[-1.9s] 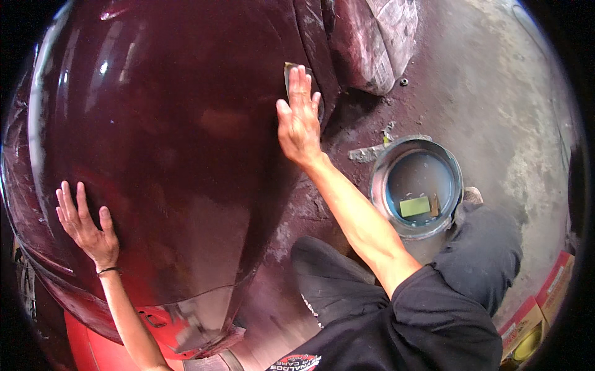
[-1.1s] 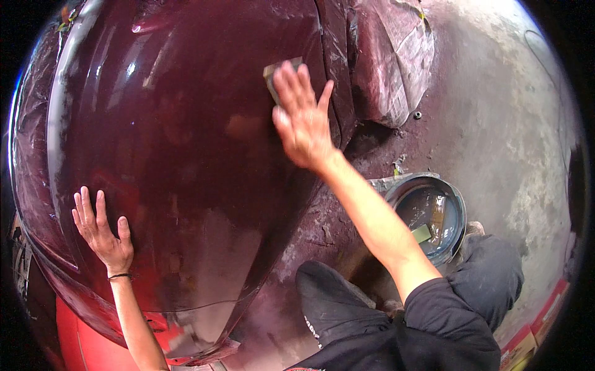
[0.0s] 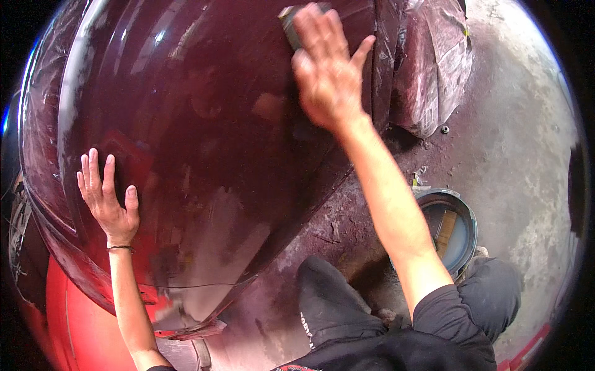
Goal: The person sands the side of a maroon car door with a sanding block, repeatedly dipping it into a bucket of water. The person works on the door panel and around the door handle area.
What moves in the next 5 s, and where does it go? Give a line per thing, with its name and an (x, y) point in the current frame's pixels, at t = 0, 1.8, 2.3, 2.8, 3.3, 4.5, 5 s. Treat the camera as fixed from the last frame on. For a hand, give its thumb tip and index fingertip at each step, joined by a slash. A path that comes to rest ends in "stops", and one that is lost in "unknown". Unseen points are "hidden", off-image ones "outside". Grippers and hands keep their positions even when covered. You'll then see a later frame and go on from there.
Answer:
gray sanding block: (304, 26) (434, 85) (437, 228) (449, 151) (221, 89) outside (243, 25)
right hand: (298, 55)/(297, 16) (436, 85)/(429, 77) (436, 238)/(438, 223) (451, 146)/(453, 138) (251, 114)/(217, 98) outside (269, 63)/(243, 29)

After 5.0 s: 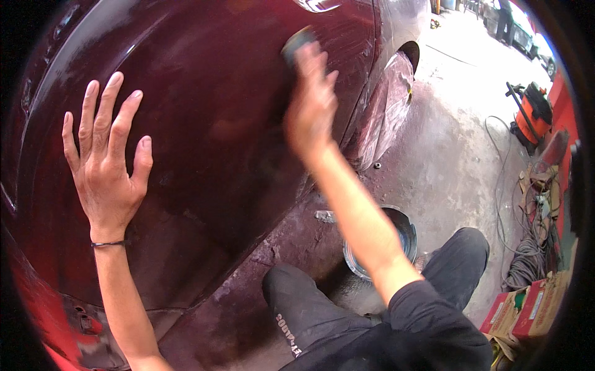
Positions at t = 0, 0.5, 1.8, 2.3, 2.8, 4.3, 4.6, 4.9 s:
gray sanding block: (300, 47) (341, 95) (286, 150) (265, 191) (247, 182) (218, 131) (325, 58) (322, 69)
left hand: (133, 136)/(138, 94) (134, 135)/(140, 90) (154, 130)/(155, 90) unknown
right hand: (303, 83)/(301, 50) (342, 117)/(344, 93) (288, 172)/(286, 148) (279, 204)/(265, 190) (265, 197)/(249, 181) (229, 157)/(211, 134) (319, 81)/(324, 51) (325, 95)/(324, 67)

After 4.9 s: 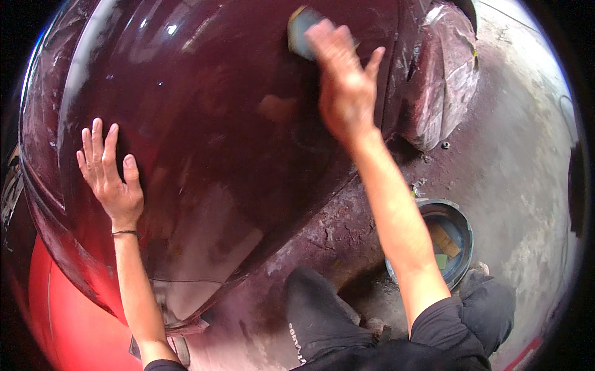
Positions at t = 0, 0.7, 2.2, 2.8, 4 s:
gray sanding block: (311, 35) (359, 59) (385, 145) (437, 235) outside
dark blue bucket: (434, 245) (434, 245) (434, 245) (434, 245) (500, 148)
right hand: (329, 66)/(309, 33) (366, 89)/(362, 59) (395, 155)/(390, 146) (446, 186)/(450, 178) (520, 143)/(515, 125)

